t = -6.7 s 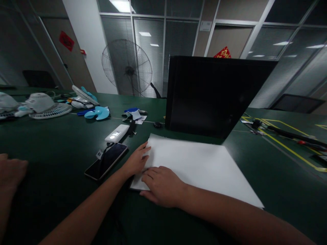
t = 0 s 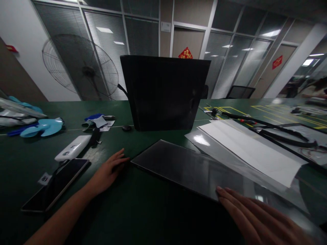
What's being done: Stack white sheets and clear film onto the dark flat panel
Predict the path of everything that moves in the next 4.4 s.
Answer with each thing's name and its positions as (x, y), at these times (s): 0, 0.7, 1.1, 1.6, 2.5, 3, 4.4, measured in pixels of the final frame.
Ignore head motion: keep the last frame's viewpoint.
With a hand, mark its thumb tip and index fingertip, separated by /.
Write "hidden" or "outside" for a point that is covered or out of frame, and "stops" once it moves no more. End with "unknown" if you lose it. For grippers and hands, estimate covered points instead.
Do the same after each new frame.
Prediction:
dark flat panel: hidden (158, 166) (161, 163) (161, 163) (162, 164) (159, 162) (152, 160)
white sheet: (248, 146) (248, 146) (246, 144) (248, 145) (233, 144) stops
grayish translucent film: hidden hidden hidden hidden (217, 132) (219, 129) (185, 150)
left hand: (124, 165)/(128, 159) (125, 168)/(129, 157) (125, 166)/(128, 157) (125, 167)/(128, 157) (126, 172)/(127, 158) (120, 169)/(121, 156) (123, 168)/(118, 153)

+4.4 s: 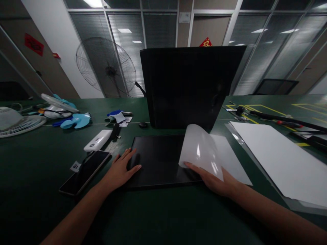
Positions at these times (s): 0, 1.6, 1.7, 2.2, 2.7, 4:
white sheet: (281, 158) (281, 158) (291, 155) (272, 152) hidden (183, 161)
grayish translucent film: (207, 153) (182, 162) (182, 162) (182, 162) (182, 162) hidden
left hand: (140, 165)/(136, 149) (142, 165)/(141, 152) (142, 165)/(141, 152) (141, 165)/(141, 152) (141, 165)/(141, 152) (135, 157)/(138, 152)
right hand: (197, 176)/(186, 164) (249, 147)/(255, 150) (251, 148)/(255, 151) (259, 139)/(259, 143) unknown

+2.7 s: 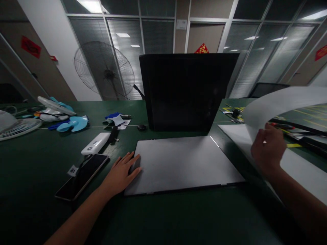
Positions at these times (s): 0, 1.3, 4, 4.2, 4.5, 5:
frosted white film: (289, 163) (289, 163) hidden hidden (202, 159) (187, 162)
left hand: (141, 168)/(140, 155) (134, 160)/(137, 155) (139, 168)/(139, 154) stops

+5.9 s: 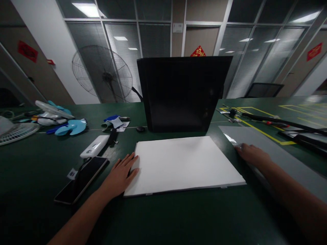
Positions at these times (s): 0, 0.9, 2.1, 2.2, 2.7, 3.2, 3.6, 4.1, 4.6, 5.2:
clear glossy film: (271, 157) (257, 137) (183, 166) (184, 166) (183, 165) (182, 166) (182, 165) (182, 166) (182, 165) (181, 163)
right hand: (235, 146)/(241, 150) (254, 132)/(256, 125) (194, 193)/(181, 175) (194, 192)/(182, 176) (193, 192)/(180, 176) (195, 192)/(181, 177) (199, 196)/(183, 177) (202, 195)/(187, 166) (196, 192)/(186, 166) (194, 192)/(185, 164)

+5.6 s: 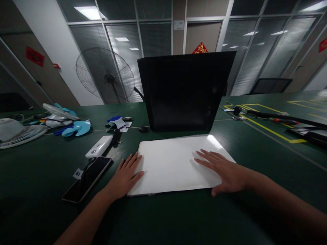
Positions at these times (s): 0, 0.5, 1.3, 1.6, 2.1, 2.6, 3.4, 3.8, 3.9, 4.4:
white sheet: (182, 163) (182, 163) (182, 163) (182, 163) (183, 162) (182, 160) (185, 162) (185, 162) (185, 162) (185, 156)
clear glossy film: (182, 163) (182, 163) (182, 163) (182, 163) (183, 162) (182, 160) (185, 162) (185, 162) (185, 162) (185, 156)
left hand: (142, 172)/(142, 156) (141, 170)/(143, 156) (141, 171)/(143, 158) (139, 170)/(142, 158) (127, 169)/(139, 158) (131, 166)/(140, 160) (139, 170)/(140, 157) (140, 171)/(142, 156) (141, 171)/(142, 157) (133, 165)/(141, 157)
right hand: (215, 196)/(196, 159) (231, 189)/(209, 159) (205, 196)/(189, 172) (203, 193)/(196, 189) (209, 195)/(204, 193) (203, 194)/(192, 188) (195, 193)/(181, 180) (193, 191)/(184, 173) (194, 189)/(186, 176) (202, 183)/(193, 180)

